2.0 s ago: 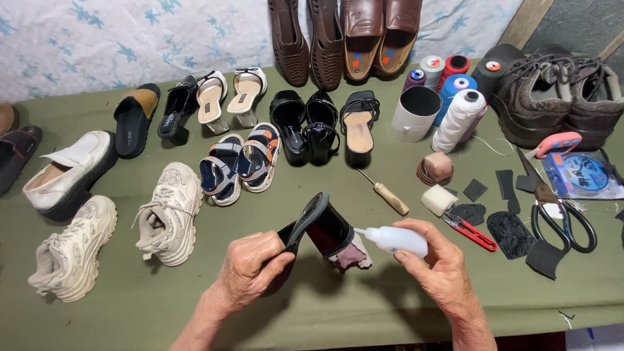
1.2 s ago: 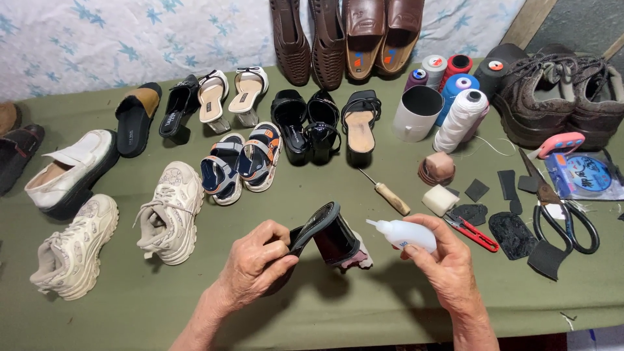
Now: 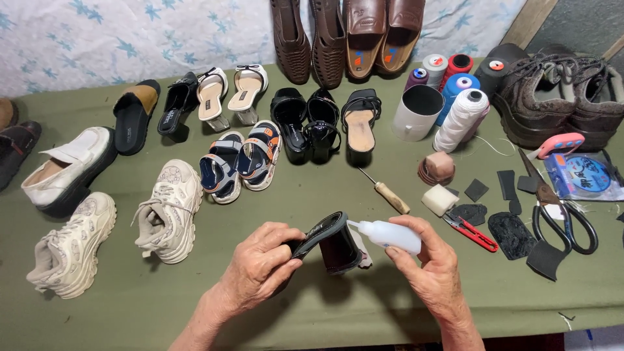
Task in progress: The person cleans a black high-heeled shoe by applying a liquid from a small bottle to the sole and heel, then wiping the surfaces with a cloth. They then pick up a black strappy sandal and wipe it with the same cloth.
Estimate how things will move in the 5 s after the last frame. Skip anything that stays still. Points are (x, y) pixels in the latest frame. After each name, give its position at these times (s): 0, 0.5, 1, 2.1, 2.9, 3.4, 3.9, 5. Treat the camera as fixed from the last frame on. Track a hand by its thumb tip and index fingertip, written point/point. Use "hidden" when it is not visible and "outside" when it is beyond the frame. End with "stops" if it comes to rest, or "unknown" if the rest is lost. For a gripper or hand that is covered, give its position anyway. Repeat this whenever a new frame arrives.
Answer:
black patent high-heeled mule: (312, 244) (312, 245) (291, 251) (288, 208) (281, 212) (260, 222) (264, 222) (263, 216)
small white squeeze bottle: (392, 236) (394, 235) (397, 236) (420, 232) (424, 231) (375, 252) (356, 260) (363, 261)
left hand: (297, 258)/(280, 265) (296, 260)/(279, 267) (280, 240)/(269, 256) (293, 217)/(283, 217) (249, 211)/(239, 191) (231, 209)/(228, 176) (236, 201)/(237, 167) (237, 194)/(237, 160)
right hand: (389, 251)/(393, 226) (392, 249)/(394, 226) (396, 249)/(398, 225) (418, 243)/(423, 220) (422, 243)/(427, 219) (377, 264)/(376, 241) (359, 272)/(357, 248) (365, 274)/(362, 251)

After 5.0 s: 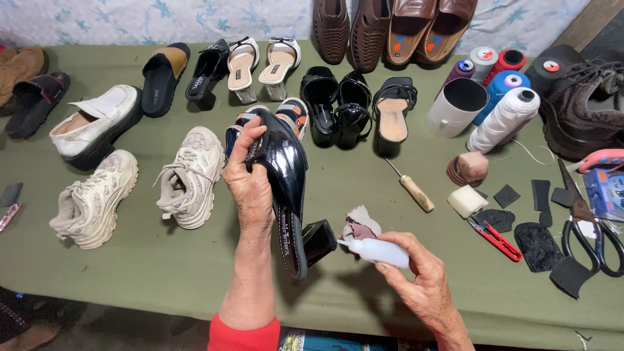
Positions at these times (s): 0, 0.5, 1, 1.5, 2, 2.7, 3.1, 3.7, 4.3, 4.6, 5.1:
black patent high-heeled mule: (287, 193) (294, 191) (310, 189) (316, 191) (316, 192) (315, 188) (321, 193) (329, 199) (333, 201) stops
small white squeeze bottle: (380, 252) (380, 251) (379, 257) (374, 259) (376, 261) (378, 267) (381, 262) (384, 255) (386, 253) (385, 254) (390, 250)
left hand: (262, 167)/(268, 132) (268, 166)/(275, 130) (286, 159)/(296, 129) (289, 161)/(301, 129) (290, 163)/(303, 129) (289, 158)/(301, 126) (295, 164)/(309, 130) (306, 166)/(322, 139) (307, 176)/(327, 142) (308, 172)/(326, 142) (309, 179)/(328, 144)
right hand: (381, 265)/(381, 241) (381, 264)/(381, 241) (379, 270)/(379, 244) (374, 272)/(374, 247) (375, 274)/(374, 249) (378, 280)/(376, 255) (381, 277)/(379, 252) (384, 269)/(385, 243) (386, 266)/(387, 241) (385, 268)/(385, 243) (389, 264)/(392, 238)

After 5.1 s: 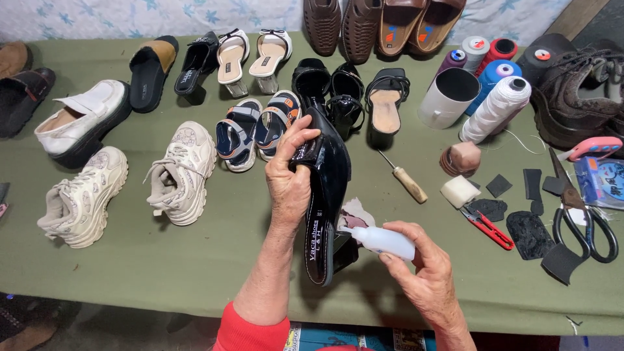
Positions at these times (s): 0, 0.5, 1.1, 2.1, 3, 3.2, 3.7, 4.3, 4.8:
black patent high-heeled mule: (327, 195) (329, 200) (329, 205) (332, 212) (331, 213) (329, 211) (332, 214) (329, 212) (327, 210)
small white squeeze bottle: (384, 242) (385, 240) (388, 238) (396, 232) (401, 232) (393, 234) (399, 233) (388, 239) (381, 247)
left hand: (301, 172)/(319, 136) (305, 176)/(323, 141) (306, 180)/(325, 146) (310, 187)/(331, 153) (310, 185)/(331, 153) (310, 183)/(328, 151) (315, 184)/(333, 153) (311, 183)/(330, 151) (307, 183)/(326, 149)
right hand: (384, 256)/(386, 230) (384, 254)/(387, 228) (387, 252)/(390, 227) (393, 245)/(398, 222) (396, 245)/(402, 220) (391, 249)/(395, 225) (394, 245)/(400, 221) (388, 253)/(391, 229) (382, 262)/(382, 237)

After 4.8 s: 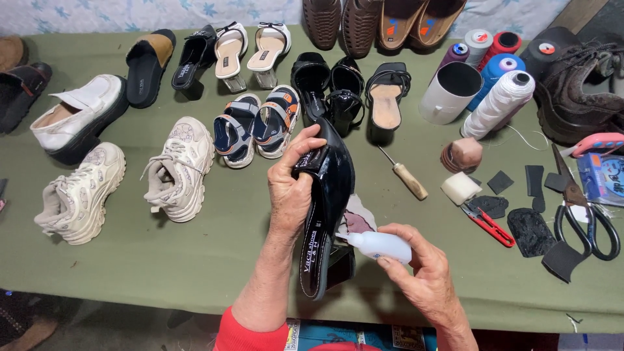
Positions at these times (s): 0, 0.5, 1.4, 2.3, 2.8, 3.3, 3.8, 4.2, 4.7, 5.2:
black patent high-heeled mule: (326, 208) (312, 212) (295, 224) (300, 219) (319, 222) (308, 192) (322, 161) (329, 164) (341, 187) (322, 164)
small white squeeze bottle: (380, 246) (422, 214) (428, 152) (410, 145) stops
pink and grey cloth: (358, 217) (358, 217) (358, 217) (342, 219) (373, 206) (291, 224) (319, 172) (325, 174) (389, 214) (368, 209)
left hand: (306, 180)/(325, 146) (290, 180)/(308, 152) (279, 196)/(293, 168) (283, 197)/(299, 169) (302, 191)/(314, 170) (311, 191)/(317, 173) (321, 164)/(318, 145) (325, 164)/(320, 148) (324, 164)/(319, 149) (312, 143)/(319, 150)
right hand: (382, 260)/(382, 234) (426, 223)/(423, 204) (416, 162)/(437, 151) (340, 246)/(348, 202) (372, 213)/(378, 198) (301, 241)/(300, 216) (331, 191)/(320, 182) (337, 192)/(327, 184) (412, 219)/(393, 207) (332, 182)/(324, 175)

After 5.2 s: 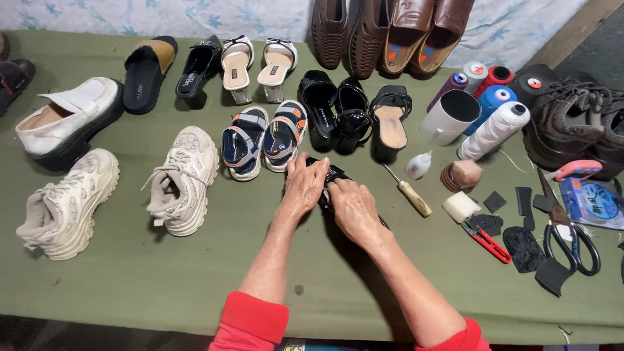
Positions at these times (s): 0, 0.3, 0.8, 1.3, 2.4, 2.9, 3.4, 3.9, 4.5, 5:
black patent high-heeled mule: (331, 180) (333, 176) (342, 194) (338, 194) (343, 200) (333, 191) (348, 205) (330, 185) (341, 198) (341, 200)
pink and grey cloth: (389, 228) (377, 224) (357, 218) (353, 210) (360, 209) (360, 197) (359, 186) (360, 200) (362, 220) (364, 215)
left hand: (325, 160)/(328, 166) (324, 158)/(329, 166) (326, 159)/(328, 168) (329, 161)/(328, 168) (329, 160)/(328, 167) (329, 162)/(327, 168) (331, 168)/(329, 166) (326, 165)/(328, 167) (337, 176)/(328, 167) (336, 177)/(327, 167)
right hand: (339, 198)/(330, 191) (338, 196)/(330, 198) (375, 223)/(357, 217) (363, 225)/(350, 209) (369, 216)/(364, 206) (342, 198)/(336, 190) (360, 192)/(357, 183) (337, 198)/(329, 194) (374, 227)/(359, 213) (379, 223)/(359, 203)

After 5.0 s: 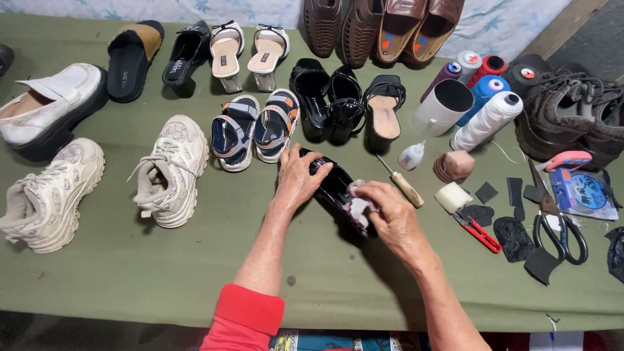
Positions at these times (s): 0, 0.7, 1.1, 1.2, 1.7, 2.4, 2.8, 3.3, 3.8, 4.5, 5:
black patent high-heeled mule: (335, 190) (322, 172) (335, 188) (335, 185) (325, 177) (325, 171) (323, 170) (324, 166) (319, 173) (334, 182) (336, 186)
pink and grey cloth: (359, 205) (332, 185) (357, 215) (356, 214) (362, 193) (330, 198) (352, 184) (335, 183) (342, 189) (351, 198) (355, 201)
left hand: (330, 167)/(321, 157) (320, 154)/(322, 157) (322, 157)/(322, 155) (324, 160)/(320, 149) (363, 203)/(351, 187) (312, 178)/(307, 167) (317, 180)/(308, 160) (317, 177)/(314, 156) (314, 154)/(318, 157) (313, 151)/(317, 157) (330, 177)/(315, 150)
right hand: (374, 213)/(354, 193) (342, 202)/(338, 182) (372, 203)/(371, 202) (371, 200)/(367, 196) (379, 197)/(378, 173) (336, 213)/(343, 176) (362, 186)/(363, 167) (342, 211)/(335, 183) (320, 212)/(325, 185) (357, 213)/(356, 208) (365, 222)/(351, 213)

